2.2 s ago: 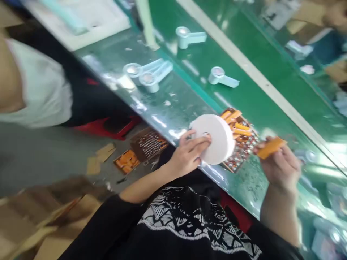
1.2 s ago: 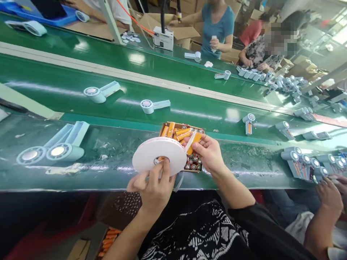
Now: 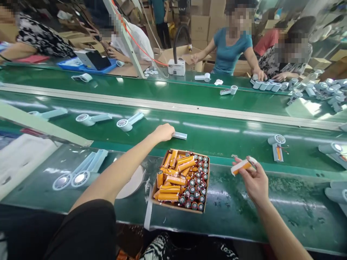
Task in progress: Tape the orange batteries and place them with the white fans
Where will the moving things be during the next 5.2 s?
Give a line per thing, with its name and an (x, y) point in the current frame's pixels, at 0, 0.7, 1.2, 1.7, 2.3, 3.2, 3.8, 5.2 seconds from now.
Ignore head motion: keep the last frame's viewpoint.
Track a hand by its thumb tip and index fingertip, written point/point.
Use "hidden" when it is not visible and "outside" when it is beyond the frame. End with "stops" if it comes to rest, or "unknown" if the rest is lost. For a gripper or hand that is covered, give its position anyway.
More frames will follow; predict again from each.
white tape roll: (130, 181) (130, 181) (130, 181) (130, 181) (126, 176) (139, 187) (153, 190) (179, 205)
orange battery: (242, 167) (183, 132) (185, 136) (187, 139) (204, 159) stops
orange battery: hidden hidden hidden hidden hidden (168, 177) (118, 241) (233, 167)
pale blue-white handheld fan: (176, 134) (177, 136) (179, 137) (181, 139) (202, 152) stops
left hand: (169, 137)/(171, 138) (178, 130)/(178, 132) (181, 130)/(181, 132) (185, 131)/(186, 131) (126, 198)/(125, 185) (144, 213)/(135, 196) (149, 211)/(151, 205) (173, 219)/(167, 207)
right hand: (239, 169)/(243, 160) (186, 136)/(185, 132) (181, 141)/(183, 140) (193, 140)/(194, 138) (191, 180)/(190, 172) (186, 165)/(183, 162) (171, 186)/(179, 182) (238, 150)/(238, 141)

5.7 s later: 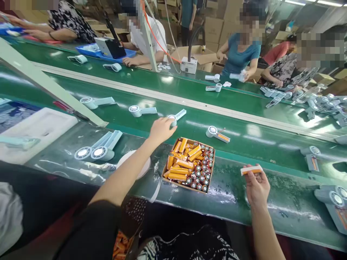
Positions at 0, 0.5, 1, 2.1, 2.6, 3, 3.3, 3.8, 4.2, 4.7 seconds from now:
white tape roll: (134, 164) (134, 164) (134, 164) (135, 165) (144, 173) (121, 169) (153, 172) (157, 174) (160, 172) (161, 168)
orange battery: (251, 170) (229, 131) (187, 120) (185, 137) stops
orange battery: hidden hidden hidden hidden hidden hidden hidden (181, 151) (176, 158) (184, 161)
pale blue-white handheld fan: (176, 117) (184, 127) (183, 126) (180, 133) stops
left hand: (174, 128)/(173, 123) (178, 128)/(179, 128) (184, 122)/(184, 123) (144, 167)/(144, 159) (148, 193)/(144, 181) (138, 181)/(127, 167) (161, 186)/(155, 175) (154, 188)/(158, 180) (156, 183)/(161, 175) (154, 182)/(165, 172)
right hand: (249, 170)/(255, 165) (224, 140)/(232, 131) (191, 126)/(189, 123) (220, 153)/(219, 153) (162, 219)/(162, 203) (171, 219)/(172, 209) (173, 171)/(171, 168) (185, 156)/(187, 146) (180, 163)/(184, 161) (180, 169)/(180, 161)

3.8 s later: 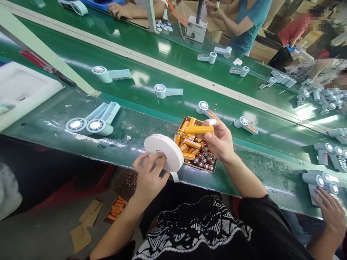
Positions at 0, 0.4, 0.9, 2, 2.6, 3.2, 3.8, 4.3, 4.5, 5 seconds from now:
white tape roll: (164, 152) (167, 150) (170, 146) (126, 150) (124, 150) (124, 150) (124, 150) (124, 150) (124, 150) (127, 146)
orange battery: (198, 130) (190, 138) (197, 141) (252, 152) (239, 135) (200, 100) (202, 104) hidden hidden hidden
pale blue-white handheld fan: (167, 91) (167, 91) (167, 91) (167, 91) (192, 99) (194, 101) (197, 102) (197, 104) (199, 104) (202, 110)
left hand: (163, 165)/(168, 158) (165, 161)/(171, 154) (164, 159)/(176, 151) (146, 135)/(143, 128) (185, 106)/(186, 104) (191, 106)/(192, 104) (195, 100)/(195, 104) (201, 102)/(200, 100) (181, 118)/(182, 112) (136, 161)/(132, 149)
right hand: (205, 136)/(203, 126) (195, 143)/(199, 141) (194, 149)/(193, 141) (251, 152)/(257, 147) (240, 134)/(243, 127) (200, 104)/(198, 102) (200, 106)/(199, 102) (198, 111)/(199, 107) (201, 110)/(200, 107) (192, 121)/(190, 117)

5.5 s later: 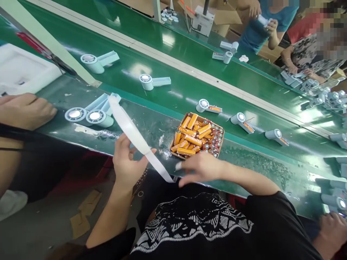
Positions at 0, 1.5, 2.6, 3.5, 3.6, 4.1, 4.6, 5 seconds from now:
white tape roll: (129, 126) (174, 144) (189, 146) (145, 139) stops
orange battery: hidden (198, 129) (227, 139) (206, 166) (208, 166) (234, 169) (244, 146) (208, 93)
pale blue-white handheld fan: (154, 82) (154, 82) (154, 82) (154, 82) (154, 82) (154, 82) (193, 97) (194, 99)
left hand: (154, 148)/(141, 133) (165, 155)/(177, 148) (194, 163)/(202, 155) (197, 165)/(195, 166) (195, 162)/(192, 167) (212, 126)/(212, 126) (191, 101)/(189, 97) (193, 98)/(192, 101)
right hand: (179, 176)/(182, 169) (199, 129)/(196, 127) (221, 134)/(227, 124) (192, 180)/(189, 163) (192, 181)/(189, 168) (211, 183)/(207, 168) (235, 155)/(240, 145) (204, 99)/(206, 91)

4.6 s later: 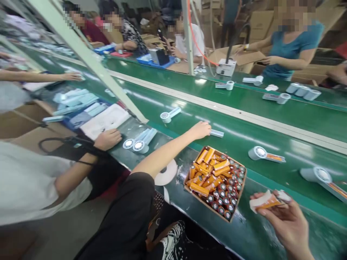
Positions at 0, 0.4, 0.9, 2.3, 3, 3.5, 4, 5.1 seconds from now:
white tape roll: (164, 170) (164, 170) (164, 170) hidden (165, 174) (180, 175) (195, 178) (155, 161)
orange battery: (267, 202) (225, 130) (223, 135) (271, 161) stops
orange battery: hidden hidden hidden hidden (173, 188) (188, 193) (229, 186) (291, 208)
pale blue-white handheld fan: (211, 131) (212, 134) (216, 135) (266, 156) stops
left hand: (210, 134)/(208, 131) (213, 131)/(212, 134) (215, 133)/(215, 133) unknown
right hand: (260, 210)/(268, 197) (221, 134)/(224, 126) (224, 140)/(222, 135) (171, 255)/(181, 255) (193, 176)/(195, 167) (201, 177)/(198, 173) (221, 167)/(228, 147) (278, 205)/(287, 192)

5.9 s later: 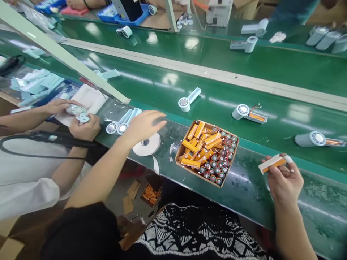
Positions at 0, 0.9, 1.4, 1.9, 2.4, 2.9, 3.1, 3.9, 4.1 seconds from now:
white tape roll: (146, 142) (146, 142) (146, 142) (146, 142) (143, 148) (133, 155) (133, 152) (159, 164) (163, 168)
orange battery: (273, 164) (217, 106) (208, 107) (207, 115) (204, 130) stops
orange battery: hidden hidden hidden hidden hidden (195, 138) (193, 150) (189, 162) (190, 161)
pale blue-white handheld fan: (189, 100) (204, 110) (204, 109) (208, 112) (194, 126) stops
left hand: (165, 120)/(165, 116) (201, 112)/(202, 112) (206, 102)/(205, 104) (178, 119)/(180, 113) (146, 159)/(148, 150) (140, 164)/(141, 156) (136, 161)/(136, 153) (168, 176)/(163, 168) (172, 179)/(168, 173)
right hand: (269, 165)/(280, 155) (217, 113)/(219, 101) (214, 114)/(211, 110) (214, 115)/(214, 117) (186, 144)/(187, 134) (192, 136)/(191, 130) (191, 156)/(189, 147) (186, 164)/(186, 153) (186, 160)/(186, 154)

